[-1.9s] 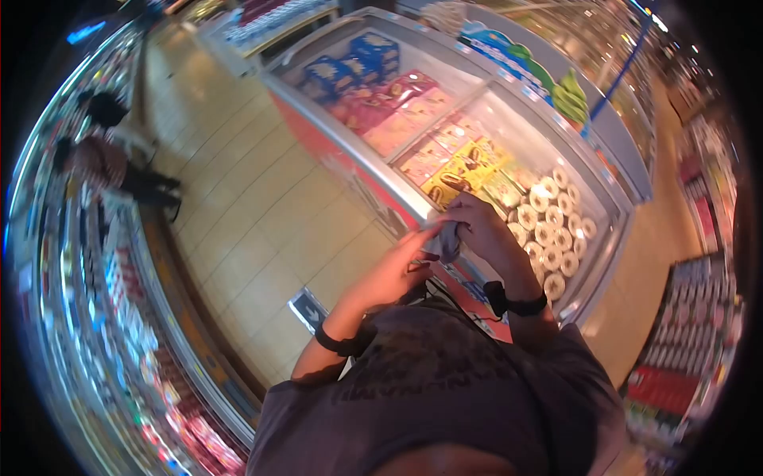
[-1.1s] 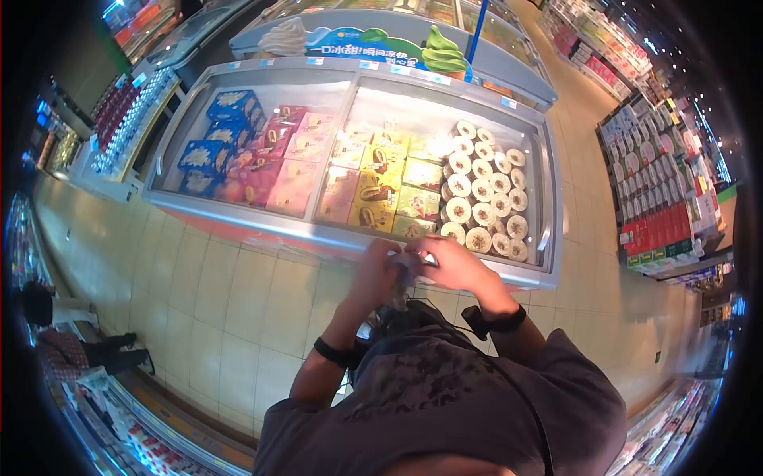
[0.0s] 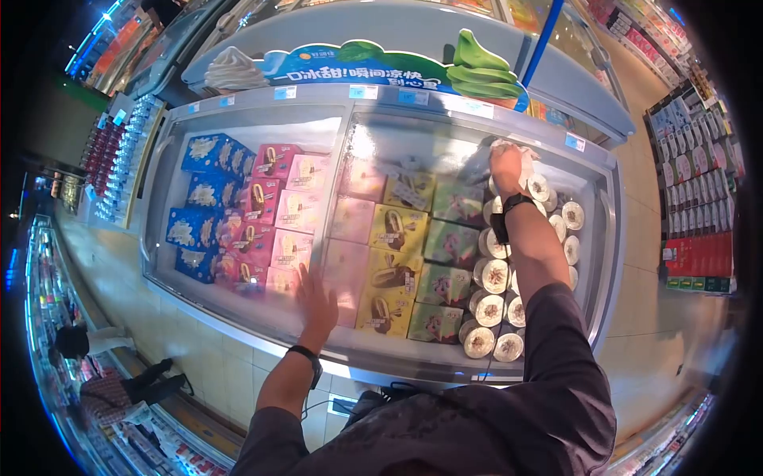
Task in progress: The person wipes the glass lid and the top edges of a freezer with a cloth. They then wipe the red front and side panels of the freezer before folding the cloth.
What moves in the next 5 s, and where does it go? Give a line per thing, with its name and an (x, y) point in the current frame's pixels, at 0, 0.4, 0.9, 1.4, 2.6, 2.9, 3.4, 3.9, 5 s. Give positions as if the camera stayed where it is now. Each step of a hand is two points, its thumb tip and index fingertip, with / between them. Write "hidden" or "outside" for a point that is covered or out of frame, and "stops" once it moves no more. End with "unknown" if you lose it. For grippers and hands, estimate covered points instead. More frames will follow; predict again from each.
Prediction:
gray cleaning cloth: (520, 156) (446, 125) (442, 130) (537, 146) (498, 138) (454, 125) (459, 131) (417, 121) (399, 121)
right hand: (492, 149)/(502, 145) (424, 123)/(425, 122) (438, 124)/(441, 123) (529, 143)/(528, 144) (495, 135)/(497, 136) (447, 124)/(450, 125) (457, 123)/(458, 120) (415, 114)/(416, 113) (394, 115)/(395, 110)

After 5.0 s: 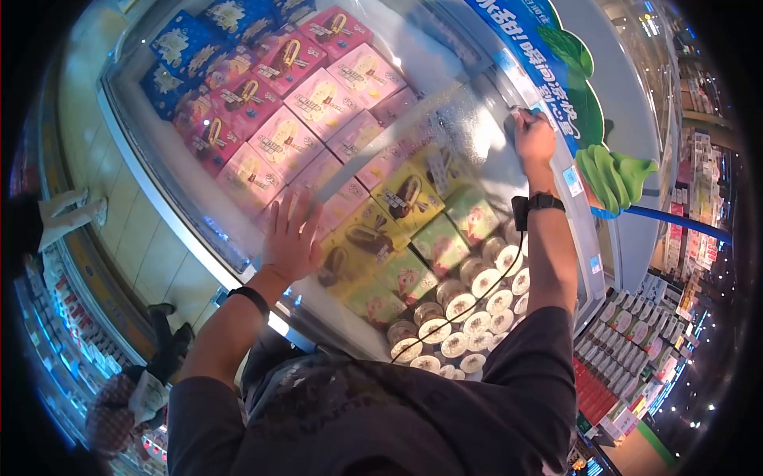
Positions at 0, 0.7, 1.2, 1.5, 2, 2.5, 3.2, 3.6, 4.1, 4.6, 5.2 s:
gray cleaning cloth: (515, 125) (507, 111) (493, 85) (497, 101) (486, 81) (498, 96) (497, 99) (495, 97) (492, 96) (567, 254) (475, 152)
right hand: (517, 117)/(520, 113) (509, 95)/(518, 94) (495, 73)/(501, 77) (505, 87)/(510, 90) (485, 71)/(490, 69) (500, 94)/(499, 84) (497, 92)/(494, 87) (496, 90)/(493, 81) (491, 85)/(491, 81) (575, 250)/(578, 244) (468, 148)/(466, 142)

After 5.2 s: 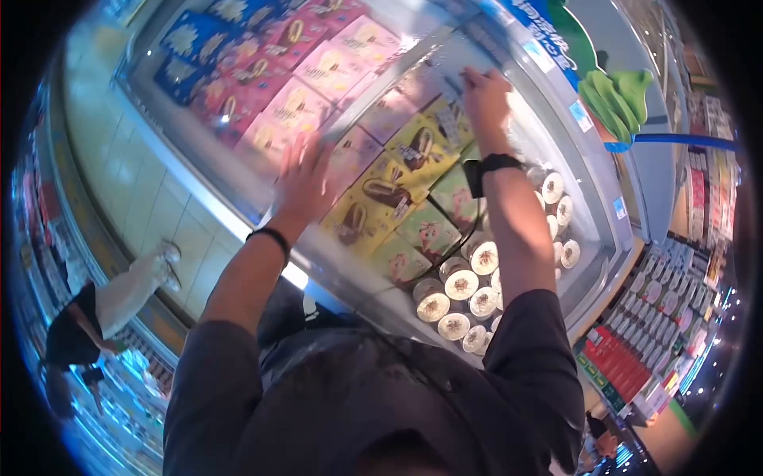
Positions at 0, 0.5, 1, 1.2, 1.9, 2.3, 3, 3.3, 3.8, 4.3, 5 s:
gray cleaning cloth: (475, 84) (362, 205) (302, 231) (309, 257) (263, 226) (202, 157) (191, 168) (194, 163) (128, 83) stops
left hand: (324, 179)/(327, 141) (274, 190)/(268, 161) (195, 310)/(196, 302) (199, 318)/(203, 312) (182, 300)/(187, 293) (163, 273)/(169, 269) (146, 161)/(149, 150) (119, 93)/(117, 95) (125, 78)/(125, 84) (128, 81)/(124, 90) (122, 86)/(120, 87)
right hand: (466, 80)/(464, 77) (368, 226)/(355, 205) (302, 244)/(289, 215) (315, 278)/(301, 256) (265, 219)/(258, 197) (186, 165)/(188, 161) (185, 168)/(189, 167) (187, 169)/(190, 165) (122, 88)/(127, 86) stops

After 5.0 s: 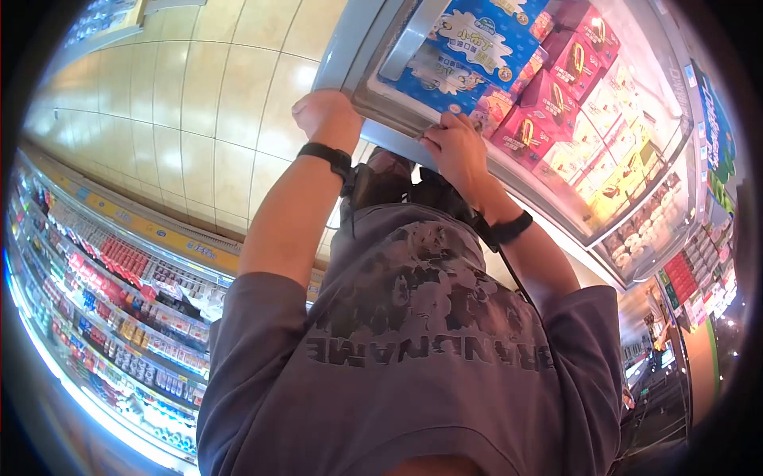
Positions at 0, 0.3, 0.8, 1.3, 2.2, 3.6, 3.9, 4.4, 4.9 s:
gray cleaning cloth: (444, 127) (409, 116) (542, 206) (540, 201) (581, 244) (642, 145) (655, 131) hidden (646, 10)
left hand: (347, 114)/(328, 112) (347, 111)/(330, 111) (339, 106)/(328, 107) (299, 87)/(279, 90) (422, 152)/(401, 146) (417, 150)/(394, 150) (412, 151)/(389, 155) stops
right hand: (426, 143)/(426, 139) (396, 128)/(398, 123) (534, 204)/(537, 200) (524, 202)/(525, 199) (577, 242)/(578, 238) (657, 140)/(653, 135) (644, 125)/(658, 122) unknown

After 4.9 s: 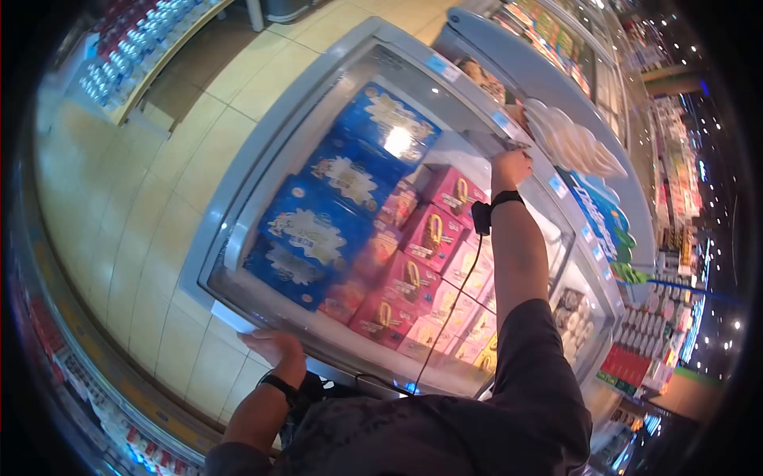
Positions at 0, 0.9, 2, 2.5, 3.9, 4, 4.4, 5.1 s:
gray cleaning cloth: (497, 145) (339, 106) (310, 109) (281, 159) (257, 231) (256, 231) (265, 229) (268, 192)
left hand: (253, 331)/(240, 333) (249, 327)/(239, 331) (250, 329)/(236, 325) (178, 287)/(180, 290) (172, 273)/(182, 277) stops
right hand: (506, 155)/(514, 146) (346, 106)/(341, 81) (305, 121)/(307, 108) (275, 157)/(274, 144) (254, 211)/(260, 204) (250, 204)/(256, 197) (260, 199)/(265, 197) (268, 176)/(276, 172)

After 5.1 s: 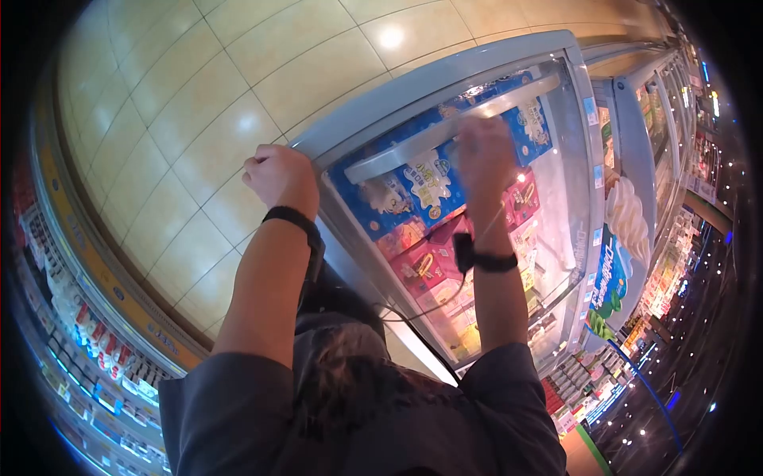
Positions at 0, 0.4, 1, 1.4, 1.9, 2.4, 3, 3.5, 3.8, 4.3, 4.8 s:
gray cleaning cloth: (459, 133) (505, 122) (495, 122) (512, 111) (487, 122) (513, 108) (368, 180) (371, 189) (395, 181) (369, 185) (382, 174)
left hand: (260, 155)/(265, 160) (259, 154)/(264, 160) (262, 152)/(268, 159) (260, 156)/(265, 162) (263, 154)/(269, 161) (270, 157)/(271, 164) (264, 157)/(266, 163) (267, 153)/(267, 158) (266, 156)/(267, 161) (291, 175)/(273, 165) (297, 173)/(269, 165)
right hand: (475, 122)/(477, 121) (516, 101)/(517, 100) (504, 106)/(507, 106) (512, 100)/(513, 102) (485, 116)/(489, 117) (524, 93)/(526, 99) (368, 178)/(373, 175) (363, 172)/(369, 178) (386, 162)/(392, 170) (364, 173)/(370, 180) (384, 158)/(387, 165)

